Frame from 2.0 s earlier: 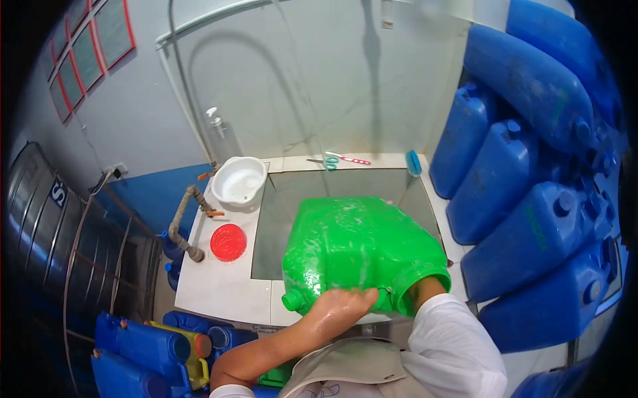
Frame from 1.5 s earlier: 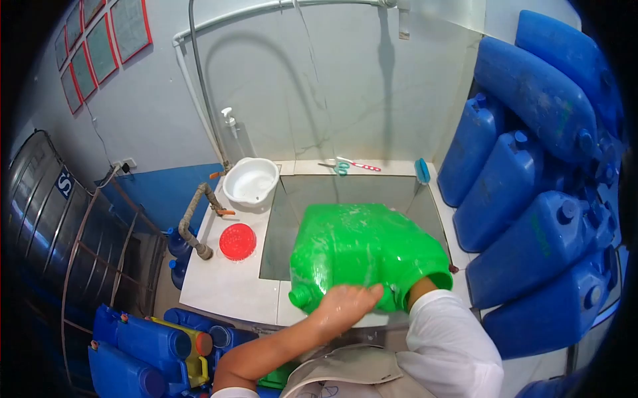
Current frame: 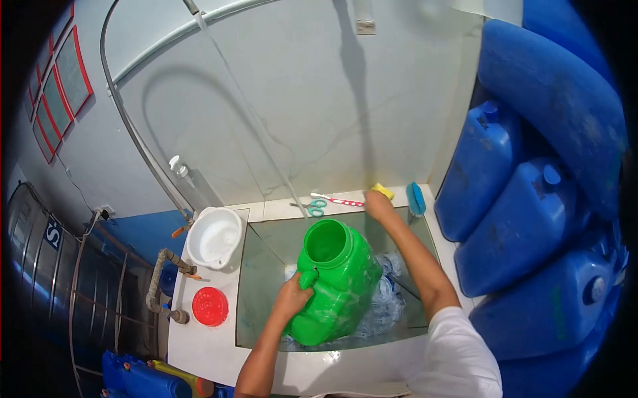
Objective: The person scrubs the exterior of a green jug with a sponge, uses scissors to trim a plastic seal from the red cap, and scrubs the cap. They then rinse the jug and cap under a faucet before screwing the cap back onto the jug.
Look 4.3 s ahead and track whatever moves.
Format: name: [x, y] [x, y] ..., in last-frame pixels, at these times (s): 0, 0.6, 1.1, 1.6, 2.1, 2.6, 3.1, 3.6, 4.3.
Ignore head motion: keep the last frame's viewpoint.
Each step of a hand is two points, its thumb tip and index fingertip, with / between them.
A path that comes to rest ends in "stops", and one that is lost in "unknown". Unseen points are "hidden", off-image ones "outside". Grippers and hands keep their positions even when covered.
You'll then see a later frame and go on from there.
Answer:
green plastic jug: [335, 285] [313, 286] [316, 272] [322, 270] [329, 275] [329, 267] [315, 277] [312, 287] [317, 282]
left hand: [308, 285]/[304, 272] [287, 275]/[286, 278] [293, 255]/[285, 248] [330, 265]/[324, 251] [322, 254]/[325, 239] [315, 236]/[313, 223] [293, 258]/[288, 261] [285, 282]/[277, 277] [299, 250]/[296, 259]
right hand: [367, 197]/[365, 196] [295, 206]/[293, 210] [290, 202]/[288, 207] [289, 189]/[285, 193] [294, 208]/[291, 210] [293, 203]/[291, 206] [287, 202]/[286, 207] [294, 199]/[290, 205] [306, 259]/[301, 243]

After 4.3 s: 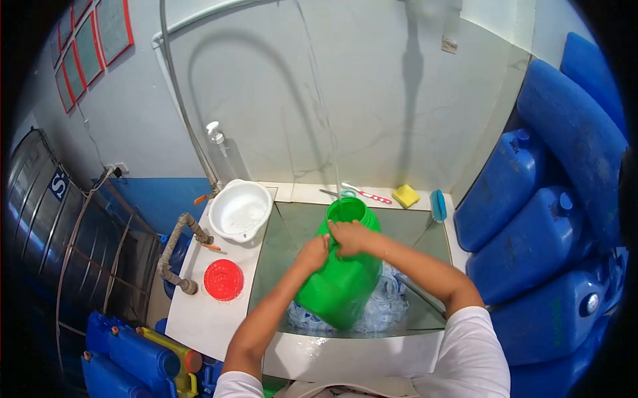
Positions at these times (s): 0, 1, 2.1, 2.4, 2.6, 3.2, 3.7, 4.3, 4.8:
green plastic jug: [342, 269] [259, 227] [373, 252] [412, 243] [420, 225] [360, 273] [342, 269] [335, 269] [348, 256]
left hand: [330, 234]/[324, 243] [181, 304]/[203, 293] [266, 253]/[259, 199] [484, 223]/[466, 173] [507, 196]/[480, 145] [346, 260]/[337, 249] [327, 258]/[316, 243] [310, 256]/[299, 245] [335, 224]/[326, 218]
right hand: [336, 245]/[333, 228] [293, 114]/[316, 110] [403, 236]/[397, 235] [391, 251]/[383, 247] [398, 239]/[389, 235] [354, 238]/[360, 219] [333, 191]/[332, 194] [333, 186]/[327, 189] [326, 178]/[324, 181]

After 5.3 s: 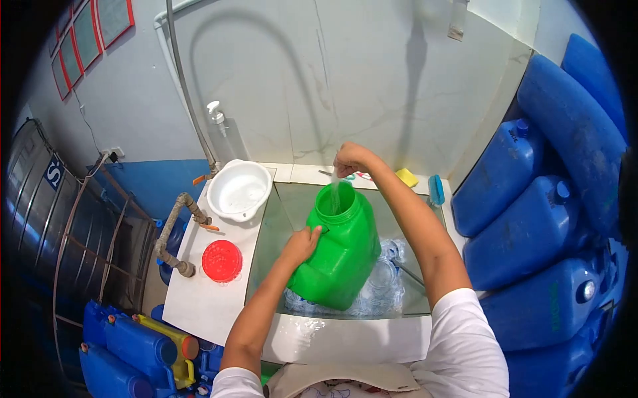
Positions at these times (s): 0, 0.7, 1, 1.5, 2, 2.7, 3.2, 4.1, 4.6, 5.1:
green plastic jug: [337, 249] [342, 239] [345, 237] [333, 251] [295, 223] [265, 193] [279, 211] [357, 208] [409, 199] [411, 204]
orange valve lever: [210, 227] [210, 227] [210, 227] [210, 227] [210, 227] [210, 227] [210, 227] [210, 227] [216, 233] [200, 214]
left hand: [319, 224]/[310, 234] [327, 213]/[314, 205] [340, 206]/[327, 205] [280, 258]/[287, 259] [235, 292]/[259, 287] [197, 285]/[214, 276] [214, 289]/[231, 281] [252, 183]/[266, 144] [205, 215]/[208, 215] [183, 201]/[188, 200]
right hand: [336, 161]/[335, 164] [333, 159]/[328, 162] [330, 173]/[333, 172] [323, 218]/[324, 192] [295, 119]/[315, 109] [299, 81]/[322, 84] [301, 104]/[320, 102] [393, 224]/[395, 217] [363, 250]/[368, 235] [364, 252]/[371, 237]

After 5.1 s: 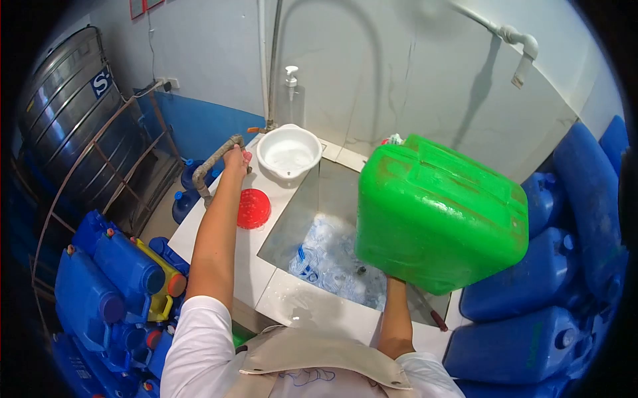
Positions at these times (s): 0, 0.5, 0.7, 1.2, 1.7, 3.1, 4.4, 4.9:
green plastic jug: [439, 214] [429, 216] [428, 215] [425, 217] [424, 222] [437, 191] [378, 226] [350, 240]
teal-handled scissors: [372, 161] [372, 161] [372, 161] [372, 161] [372, 161] [372, 161] [372, 161] [381, 173]
orange valve lever: [246, 159] [250, 168] [251, 167] [252, 168] [251, 167] [253, 175] stops
left hand: [235, 142]/[240, 143] [249, 146]/[241, 139] [250, 147]/[241, 142] [251, 148]/[240, 141] [250, 148]/[241, 141] [298, 171]/[307, 159] [378, 196]/[378, 186] [335, 240]/[329, 233]
right hand: [384, 243]/[394, 232] [386, 240]/[395, 230] [388, 241]/[397, 231] [392, 242]/[399, 233] [394, 242]/[402, 233] [436, 239]/[431, 228] [380, 161]/[376, 165] [390, 178]/[391, 177]

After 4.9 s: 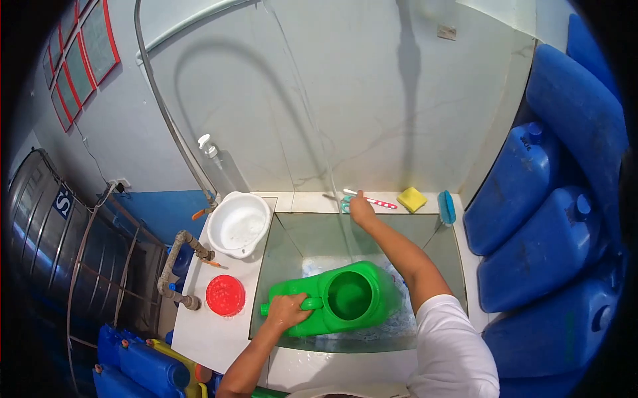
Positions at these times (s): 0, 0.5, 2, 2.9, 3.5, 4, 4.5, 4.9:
green plastic jug: [329, 298] [297, 308] hidden hidden hidden [240, 316] [223, 317] [225, 313]
teal-handled scissors: [343, 203] [392, 224] [396, 289] [406, 298] [356, 270] [381, 246] [333, 206] [333, 209]
red and white toothbrush: [374, 200] [374, 200] [374, 200] [374, 200] [374, 200] [374, 200] [374, 200] [390, 204]
left hand: [313, 305]/[305, 299] [204, 312]/[200, 308] unknown
right hand: [353, 205]/[354, 202] [394, 227]/[397, 223] [411, 282]/[414, 268] [415, 292]/[412, 278] [349, 259]/[355, 250] [375, 248]/[386, 250] [339, 204]/[341, 202] [396, 210]/[396, 206]

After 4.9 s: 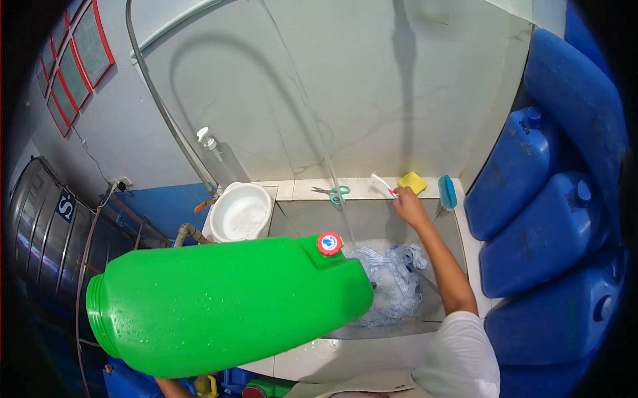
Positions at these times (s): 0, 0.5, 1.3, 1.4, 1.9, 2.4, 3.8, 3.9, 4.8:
green plastic jug: [229, 303] [229, 295] [220, 294] [222, 293] [229, 294] [233, 295] [280, 287] [283, 289] [301, 274]
red and white toothbrush: [390, 189] [366, 262] [347, 250] [352, 253] [348, 238] [384, 239] [375, 186] stops
blue scrub brush: [447, 192] [447, 192] [447, 192] [447, 192] [447, 192] [447, 192] hidden hidden [434, 199]
left hand: [150, 321]/[145, 311] [150, 315]/[145, 305] [147, 317]/[141, 307] [146, 316]/[140, 306] [142, 308]/[137, 297] [146, 310]/[139, 299] [219, 333]/[216, 317] [221, 335]/[218, 317] [230, 301]/[232, 286]
right hand: [396, 195]/[396, 191] [381, 261]/[364, 251] [357, 251]/[350, 238] [355, 256]/[348, 242] [367, 235]/[356, 227] [399, 237]/[389, 231] [363, 262]/[353, 251] [358, 200]/[350, 207] [439, 190]/[442, 183]

